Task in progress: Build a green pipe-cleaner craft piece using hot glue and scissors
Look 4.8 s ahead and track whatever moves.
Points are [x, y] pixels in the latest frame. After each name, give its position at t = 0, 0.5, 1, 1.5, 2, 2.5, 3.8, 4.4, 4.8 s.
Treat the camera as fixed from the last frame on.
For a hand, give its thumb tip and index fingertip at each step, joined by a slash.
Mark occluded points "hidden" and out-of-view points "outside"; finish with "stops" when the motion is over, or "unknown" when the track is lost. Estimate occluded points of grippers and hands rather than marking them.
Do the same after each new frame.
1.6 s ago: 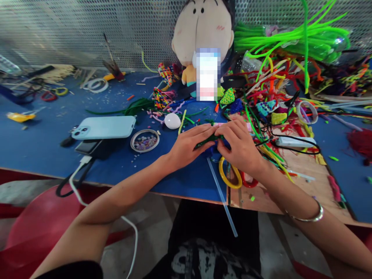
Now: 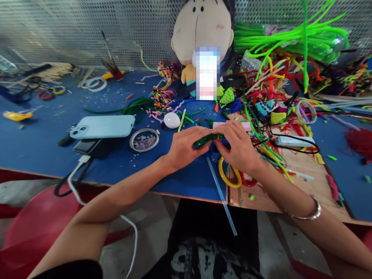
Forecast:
left hand: [209, 139]/[215, 133] [210, 141]/[214, 136] [209, 140]/[215, 134] [210, 141]/[215, 135] [211, 142]/[216, 134] [212, 142]/[217, 132] [215, 148]/[218, 135] [214, 146]/[219, 140] [213, 146]/[218, 139]
right hand: [217, 138]/[209, 135] [218, 138]/[210, 140] [219, 140]/[210, 136] [220, 139]/[214, 137] [221, 137]/[215, 136] [219, 139]/[211, 133] [219, 141]/[207, 138] [215, 144]/[206, 143] [214, 145]/[207, 145]

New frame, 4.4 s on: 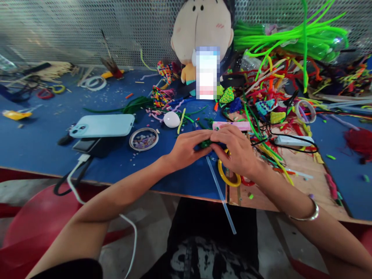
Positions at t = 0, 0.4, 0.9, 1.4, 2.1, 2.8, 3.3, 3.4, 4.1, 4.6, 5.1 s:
dark green woven pipe-cleaner piece: [206, 143] [206, 143] [205, 145] [205, 145] [203, 146] [203, 147] [212, 137] [212, 136] [211, 138] [206, 144] [207, 142]
left hand: [213, 145]/[218, 139] [213, 145]/[218, 138] [213, 146]/[218, 140] [213, 146]/[216, 140] [213, 146]/[219, 139] [213, 146]/[220, 140] [213, 140]/[216, 130] [213, 139]/[215, 129] [213, 143]/[218, 131] [213, 145]/[217, 136] [215, 145]/[218, 135]
right hand: [215, 143]/[206, 142] [214, 144]/[207, 144] [213, 144]/[205, 147] [212, 145]/[206, 146] [211, 146]/[203, 146] [212, 147]/[202, 153] [238, 131]/[233, 124] [241, 125]/[238, 117] [224, 133]/[218, 131] [210, 144]/[205, 150] [214, 142]/[212, 144]

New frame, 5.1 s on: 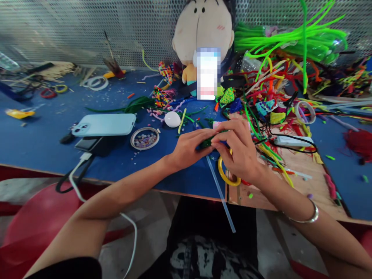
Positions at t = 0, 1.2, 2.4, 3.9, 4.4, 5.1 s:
dark green woven pipe-cleaner piece: [208, 142] [209, 140] [210, 136] [206, 132] [208, 136] [207, 132]
left hand: [215, 144]/[218, 135] [215, 147]/[219, 132] [212, 143]/[217, 129] [206, 134]/[210, 120] [209, 141]/[215, 126] [206, 136]/[213, 122]
right hand: [214, 141]/[212, 143] [211, 146]/[212, 148] [207, 145]/[207, 146] [207, 149]/[206, 154] stops

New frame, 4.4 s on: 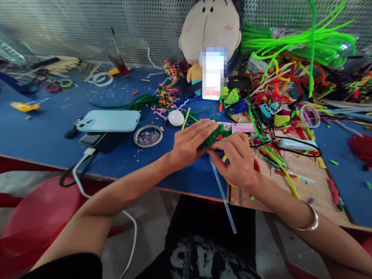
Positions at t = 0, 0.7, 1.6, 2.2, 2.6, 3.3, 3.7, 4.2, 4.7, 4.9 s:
left hand: [213, 141]/[221, 126] [210, 136]/[219, 122] [208, 134]/[217, 121] [210, 139]/[221, 125] [212, 137]/[220, 124] [213, 144]/[222, 131] [214, 138]/[218, 127] [215, 142]/[221, 129] stops
right hand: [211, 149]/[212, 151] [212, 149]/[213, 153] [217, 151]/[214, 159] [215, 147]/[211, 152] [216, 148]/[213, 153] [214, 147]/[211, 150] [216, 159]/[217, 166] [214, 150]/[210, 149] [220, 152]/[214, 157] [219, 150]/[213, 152]

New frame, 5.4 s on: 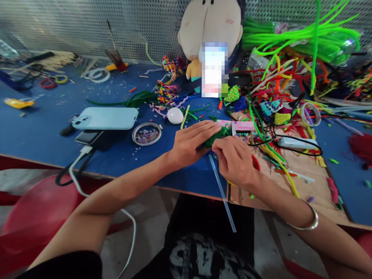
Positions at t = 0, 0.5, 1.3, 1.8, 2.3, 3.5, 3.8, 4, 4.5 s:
dark green woven pipe-cleaner piece: [214, 137] [213, 133] [216, 138] [208, 128] [212, 132] [215, 137] [215, 138] [216, 138] [216, 141]
left hand: [215, 142]/[224, 129] [215, 137]/[220, 125] [214, 144]/[225, 130] [213, 133]/[216, 121] [215, 137]/[220, 124] [216, 143]/[225, 131] [217, 145]/[225, 131] [215, 145]/[224, 131] [214, 144]/[225, 132]
right hand: [217, 147]/[211, 154] [205, 159]/[210, 165] [215, 146]/[211, 148] [212, 161]/[209, 168] [204, 157]/[210, 162] [227, 150]/[221, 160] [217, 150]/[218, 157] [215, 148]/[212, 151] [223, 149]/[217, 158]

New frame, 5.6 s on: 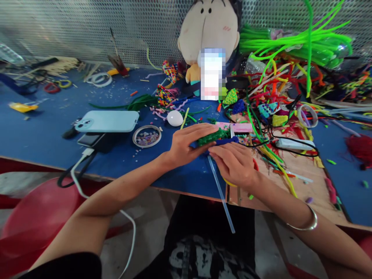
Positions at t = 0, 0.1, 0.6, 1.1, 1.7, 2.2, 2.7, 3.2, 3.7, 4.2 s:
left hand: [215, 144]/[221, 131] [215, 148]/[224, 135] [214, 150]/[225, 138] [213, 147]/[224, 137] [213, 142]/[220, 133] [212, 138]/[215, 129] [214, 141]/[218, 133] [212, 137]/[216, 130] stops
right hand: [211, 153]/[209, 154] [217, 151]/[213, 150] [227, 147]/[222, 144] [221, 144]/[219, 140] [222, 141]/[217, 132] [224, 140]/[220, 125] [225, 135]/[221, 137] [231, 127]/[232, 128] [224, 132]/[226, 138] [222, 136]/[217, 134]

